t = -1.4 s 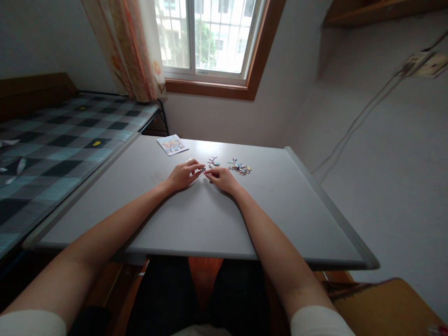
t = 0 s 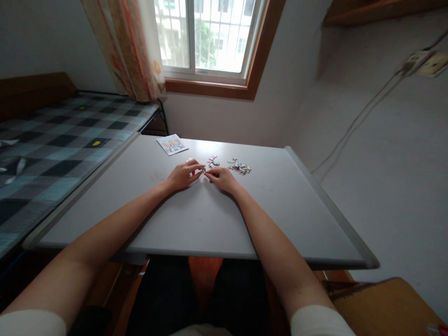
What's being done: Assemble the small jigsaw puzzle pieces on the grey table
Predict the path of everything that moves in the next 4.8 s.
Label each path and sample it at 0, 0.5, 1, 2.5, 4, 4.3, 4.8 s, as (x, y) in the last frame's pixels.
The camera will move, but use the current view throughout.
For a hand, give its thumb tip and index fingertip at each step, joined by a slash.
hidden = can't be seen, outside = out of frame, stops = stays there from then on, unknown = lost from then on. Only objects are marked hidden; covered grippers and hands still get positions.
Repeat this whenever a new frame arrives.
small jigsaw puzzle piece: (204, 171) (204, 171) (204, 171) (206, 169) (214, 172) stops
left hand: (201, 173)/(206, 169) (202, 174)/(206, 169) (202, 174)/(205, 170) (200, 171)/(203, 168) (193, 168)/(191, 160) (193, 168)/(191, 161) (192, 167)/(190, 164)
right hand: (206, 175)/(204, 177) (206, 175)/(204, 177) (206, 176)/(203, 178) (207, 170)/(207, 174) (218, 167)/(217, 172) stops

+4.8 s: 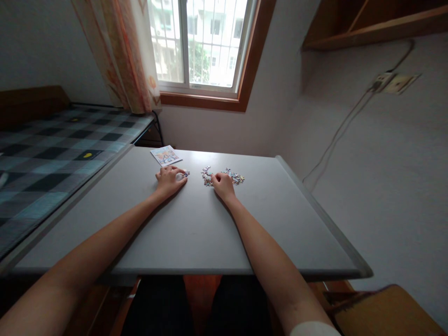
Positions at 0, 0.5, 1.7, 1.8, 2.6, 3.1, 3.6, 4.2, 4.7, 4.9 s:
small jigsaw puzzle piece: (179, 176) (178, 176) (194, 177) (197, 179) (198, 180) (197, 182) (196, 180) stops
left hand: (186, 178)/(184, 174) (185, 178)/(182, 175) (194, 180)/(192, 177) (196, 183)/(193, 180) (195, 183)/(195, 181) (197, 186)/(197, 183) (196, 185)/(196, 180) stops
right hand: (212, 175)/(213, 184) (211, 176)/(213, 184) (199, 178)/(198, 177) (197, 180)/(198, 182) (199, 179)/(199, 182) (196, 181)/(197, 185) (197, 182)/(198, 185) (197, 180)/(200, 180) stops

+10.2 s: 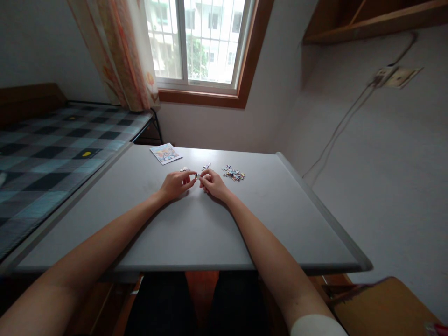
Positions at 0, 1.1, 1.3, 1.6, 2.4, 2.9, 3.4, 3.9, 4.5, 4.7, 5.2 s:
left hand: (195, 180)/(197, 176) (197, 183)/(187, 186) (197, 183)/(186, 186) (197, 182)/(184, 187) (197, 181)/(184, 186) (196, 180)/(190, 181) (194, 176)/(189, 173) stops
right hand: (197, 178)/(201, 178) (200, 180)/(194, 179) (201, 180)/(194, 179) (200, 180)/(194, 178) (200, 179)/(195, 178) (199, 179)/(196, 177) (198, 180)/(195, 174) stops

